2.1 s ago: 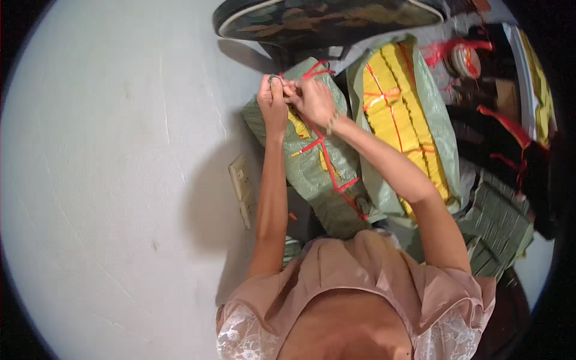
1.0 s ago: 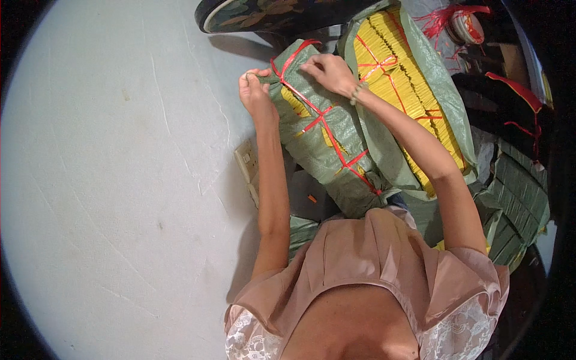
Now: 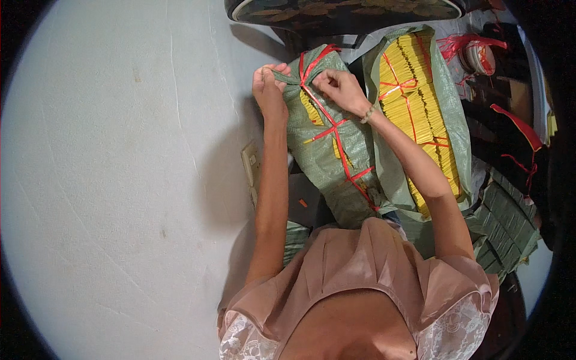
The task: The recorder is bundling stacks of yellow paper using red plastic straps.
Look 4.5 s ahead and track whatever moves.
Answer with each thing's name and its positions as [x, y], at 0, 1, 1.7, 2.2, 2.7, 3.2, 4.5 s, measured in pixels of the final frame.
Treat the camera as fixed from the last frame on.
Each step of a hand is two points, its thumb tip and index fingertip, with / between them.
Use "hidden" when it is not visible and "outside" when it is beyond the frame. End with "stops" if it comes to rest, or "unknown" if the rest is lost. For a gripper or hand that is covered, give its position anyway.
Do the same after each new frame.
left hand: [265, 68]/[273, 65] [297, 78]/[292, 90] [292, 81]/[295, 79] [297, 83]/[295, 84] [294, 77]/[286, 80] [297, 75]/[289, 77] [294, 84]/[294, 82]
right hand: [317, 83]/[321, 85] [310, 88]/[311, 82] [312, 90]/[315, 86] [310, 93]/[312, 91] [306, 92]/[305, 91] [302, 88]/[301, 89] [295, 90]/[301, 91]

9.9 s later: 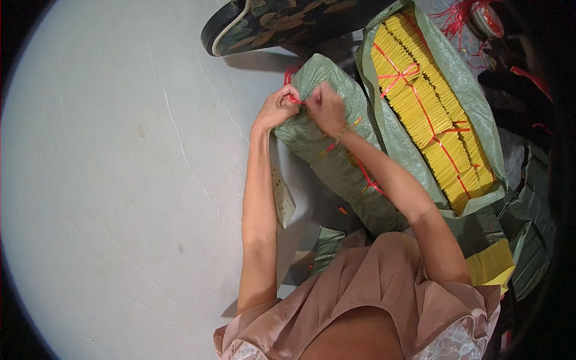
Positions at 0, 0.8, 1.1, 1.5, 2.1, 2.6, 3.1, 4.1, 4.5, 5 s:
left hand: [296, 110]/[298, 102] [297, 106]/[298, 103] [301, 101]/[299, 101] [300, 103]/[300, 101] [303, 110]/[302, 102] [295, 102]/[293, 99] [296, 95]/[290, 90] [294, 101]/[298, 101] [297, 99]/[298, 101] [297, 105]/[299, 102]

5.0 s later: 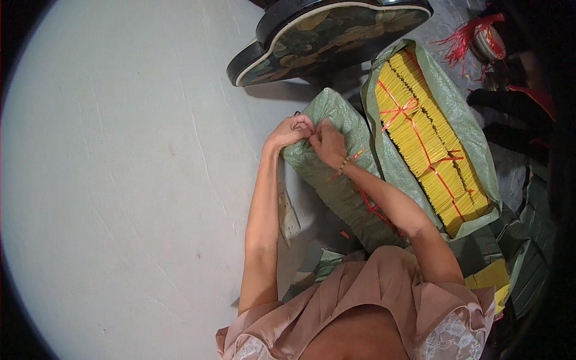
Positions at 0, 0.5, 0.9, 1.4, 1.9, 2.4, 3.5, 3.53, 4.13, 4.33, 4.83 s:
left hand: [309, 134]/[311, 131] [306, 134]/[310, 131] [300, 128]/[308, 131] [302, 124]/[310, 128] [283, 152]/[283, 143] [319, 130]/[311, 126] [319, 128]/[313, 123] [319, 127]/[314, 122] [325, 124]/[318, 120] [323, 123]/[316, 122] [327, 129]/[319, 127]
right hand: [314, 136]/[321, 132] [312, 135]/[316, 127] [311, 136]/[319, 133] [312, 136]/[317, 131] [309, 142]/[306, 133] [308, 108]/[312, 113] [311, 96]/[310, 108] [312, 94]/[311, 105] [310, 93]/[314, 105] [311, 90]/[312, 101] [321, 103]/[325, 113]

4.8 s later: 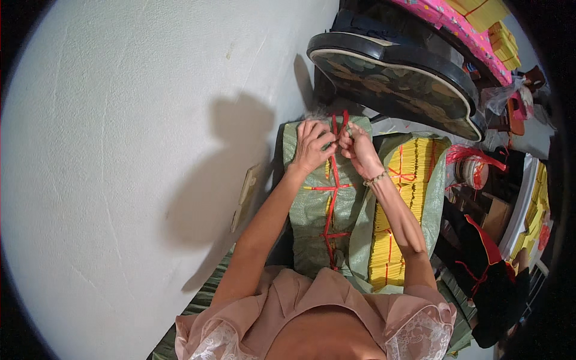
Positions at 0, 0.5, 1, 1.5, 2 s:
left hand: [332, 146]/[330, 140] [330, 132]/[329, 131] [331, 118]/[338, 125] [336, 104]/[334, 116] [319, 108]/[327, 115]
right hand: [348, 123]/[346, 133] [345, 121]/[341, 120] [329, 136]/[334, 128] [326, 134]/[328, 132] [327, 137]/[333, 139]

